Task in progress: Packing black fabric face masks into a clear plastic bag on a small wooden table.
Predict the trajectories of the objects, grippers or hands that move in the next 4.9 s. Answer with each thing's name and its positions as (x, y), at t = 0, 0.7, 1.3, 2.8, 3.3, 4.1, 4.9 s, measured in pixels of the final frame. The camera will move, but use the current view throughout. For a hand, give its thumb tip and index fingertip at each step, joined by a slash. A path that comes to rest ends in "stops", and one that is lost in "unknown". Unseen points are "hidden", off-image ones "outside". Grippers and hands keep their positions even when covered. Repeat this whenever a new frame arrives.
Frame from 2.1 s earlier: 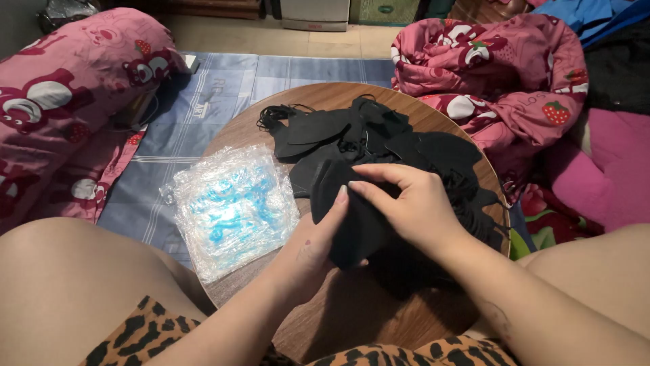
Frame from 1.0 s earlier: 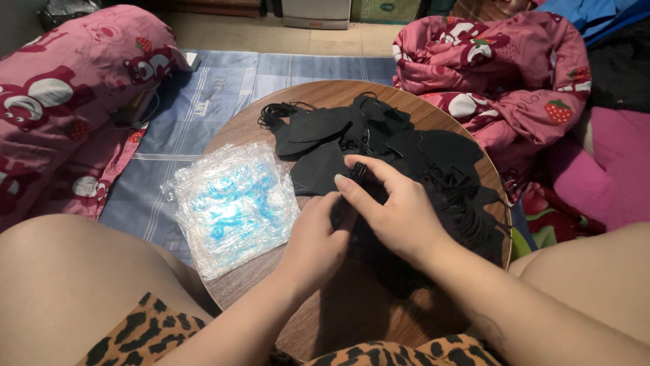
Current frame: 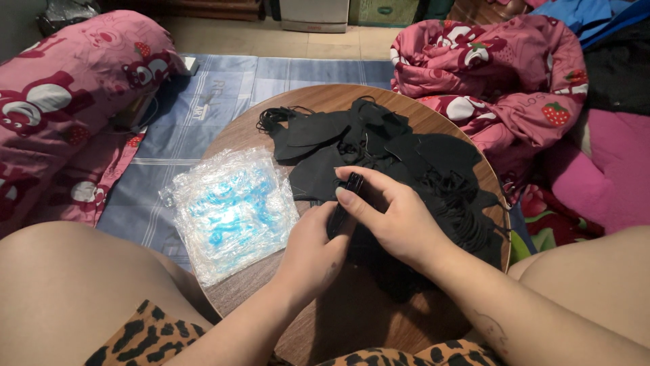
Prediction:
stack of black face masks: (346, 205) (345, 206) (284, 184) (338, 213) (350, 216) (342, 211) (291, 186)
black face mask: hidden hidden (365, 225) (358, 213) hidden hidden hidden
left hand: (355, 218)/(351, 215) (355, 220)/(351, 216) (285, 164)/(294, 189) (330, 174)/(364, 205) (355, 196)/(365, 213) (356, 215)/(343, 237) (289, 160)/(303, 188)
right hand: (340, 190)/(340, 168) (336, 193)/(337, 168) (364, 243)/(372, 203) (358, 183)/(351, 159) (359, 185)/(349, 167) (337, 206)/(325, 183) (371, 223)/(372, 192)

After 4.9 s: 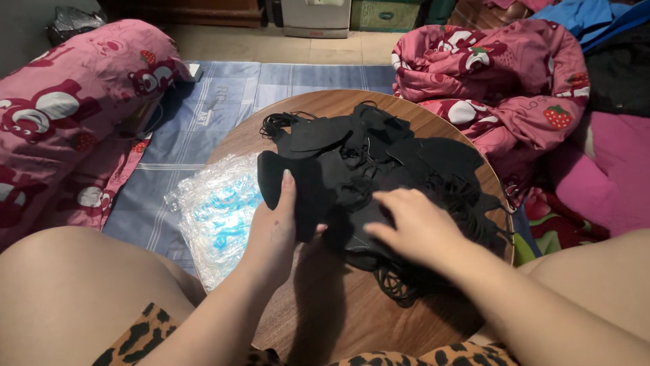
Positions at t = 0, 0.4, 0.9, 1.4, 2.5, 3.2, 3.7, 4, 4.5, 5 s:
stack of black face masks: (295, 191) (304, 193) (306, 196) (336, 210) (358, 223) (356, 223) (353, 216) (371, 229) (377, 214) (371, 224)
clear plastic bag: (225, 216) (225, 216) (225, 216) (225, 216) (225, 216) (225, 216) (225, 216) (225, 216) (240, 207) (239, 205)
black face mask: (378, 226) (369, 226) (365, 201) (363, 210) hidden hidden hidden hidden hidden hidden
left hand: (293, 166)/(306, 193) (297, 168)/(307, 192) (309, 166)/(323, 193) (348, 185)/(363, 212) (361, 213)/(371, 232) (352, 206)/(356, 232) (348, 192)/(347, 222) (364, 212)/(359, 244) (285, 229)/(255, 221) (272, 227)/(260, 216)
right hand: (374, 228)/(374, 196) (370, 255)/(368, 215) (373, 186)/(367, 194) (361, 190)/(363, 150) (359, 188)/(359, 162) (359, 206)/(352, 165) (372, 208)/(370, 176) (368, 203)/(363, 204) (382, 181)/(381, 185) (361, 195)/(359, 202)

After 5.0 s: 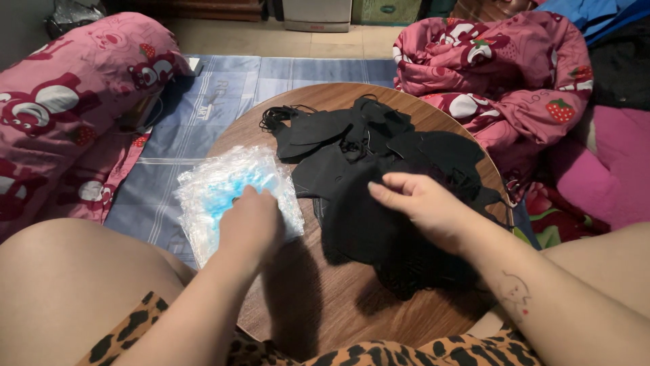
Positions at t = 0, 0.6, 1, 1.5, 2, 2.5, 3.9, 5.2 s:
stack of black face masks: (370, 219) (368, 214) (385, 192) (410, 224) (375, 219) (371, 235) (382, 228) (367, 212)
clear plastic bag: (238, 199) (338, 169) (348, 167) (337, 202) (326, 165) (343, 180) (340, 175) (379, 207)
left hand: (271, 222)/(260, 210) (336, 228)/(337, 193) (314, 183)/(332, 208) (292, 171)/(319, 174) (300, 159)/(315, 152) (339, 198)/(344, 203) (377, 219)/(388, 191) (315, 172)/(326, 195)
right hand: (360, 189)/(358, 196) (370, 179)/(363, 190) (393, 150)/(375, 162) (400, 189)/(393, 199) (369, 200)/(360, 196) (359, 215)/(344, 198) (370, 186)/(367, 182) (361, 203)/(363, 191)

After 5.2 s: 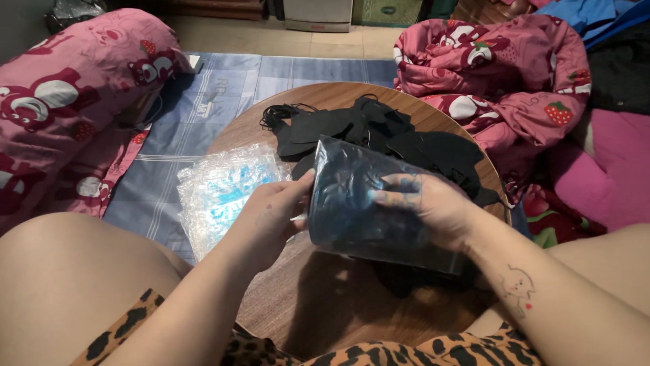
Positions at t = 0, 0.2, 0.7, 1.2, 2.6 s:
stack of black face masks: (368, 211) (368, 210) (360, 215) (338, 171) (333, 173)
clear plastic bag: (381, 206) (381, 207) (373, 208) (338, 166) (333, 171)
left hand: (317, 171)/(327, 194) (324, 176)/(334, 200) (342, 187)/(344, 206) (324, 182)/(328, 177) (331, 159)/(312, 177)
right hand: (362, 202)/(364, 191) (363, 205)/(366, 193) (366, 197)/(365, 192) (389, 158)/(358, 173) (362, 175)/(360, 185)

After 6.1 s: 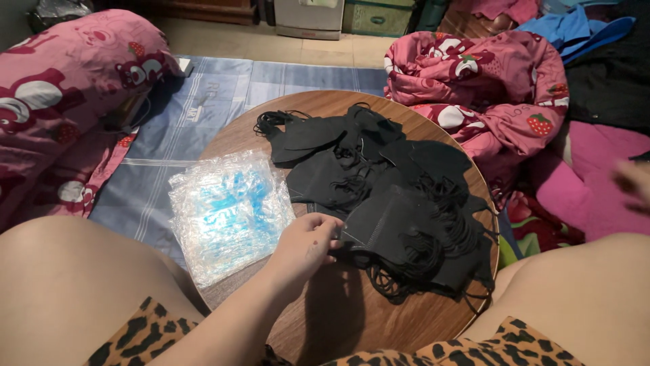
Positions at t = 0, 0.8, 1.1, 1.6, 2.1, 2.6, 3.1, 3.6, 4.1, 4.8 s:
stack of black face masks: (384, 222) (369, 231) (375, 218) (362, 225) (306, 194) (314, 197) (313, 196) (332, 204) (363, 223) (364, 225)
black face mask: hidden hidden hidden hidden (377, 229) (372, 231) (369, 234) (371, 205) hidden hidden
left hand: (333, 223)/(341, 227) (326, 216)/(331, 220) (306, 187)/(327, 207) (360, 215)/(376, 225) (302, 173)/(312, 194) (307, 175)/(318, 196) (303, 178)/(314, 196) (334, 184)/(348, 212) (366, 204)/(372, 233) (361, 208)/(368, 238)

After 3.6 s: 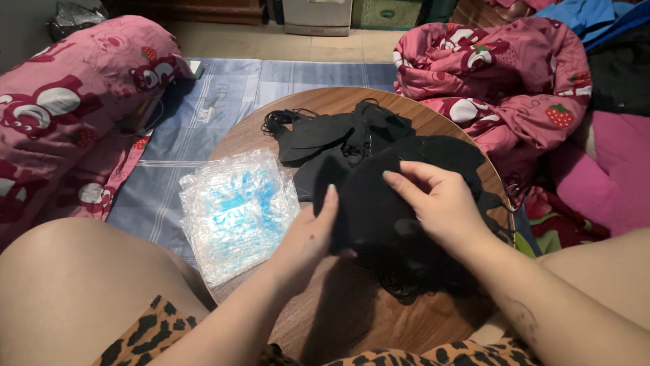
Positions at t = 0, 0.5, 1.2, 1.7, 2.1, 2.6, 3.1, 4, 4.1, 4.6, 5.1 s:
stack of black face masks: (333, 201) (365, 220) (366, 222) (312, 188) (309, 188) (321, 196) (364, 217) (366, 222) (366, 222) (364, 222) (322, 194)
black face mask: hidden hidden hidden (385, 234) (377, 230) (383, 215) (373, 214) hidden hidden hidden hidden
left hand: (335, 181)/(352, 209) (368, 201)/(377, 230) (364, 205)/(372, 235) (302, 172)/(320, 196) (298, 175)/(312, 196) (312, 178)/(329, 203) (334, 186)/(378, 217) (367, 213)/(371, 238) (366, 214)/(369, 237) (370, 225)/(367, 246) (312, 175)/(326, 199)
right hand: (383, 176)/(387, 168) (375, 191)/(368, 170) (370, 197)/(372, 183) (374, 220)/(377, 201) (371, 258)/(372, 217) (380, 201)/(376, 198) (382, 189)/(382, 174) (371, 199)/(373, 187) (370, 199)/(373, 189) (349, 214)/(341, 189) (379, 204)/(377, 188)

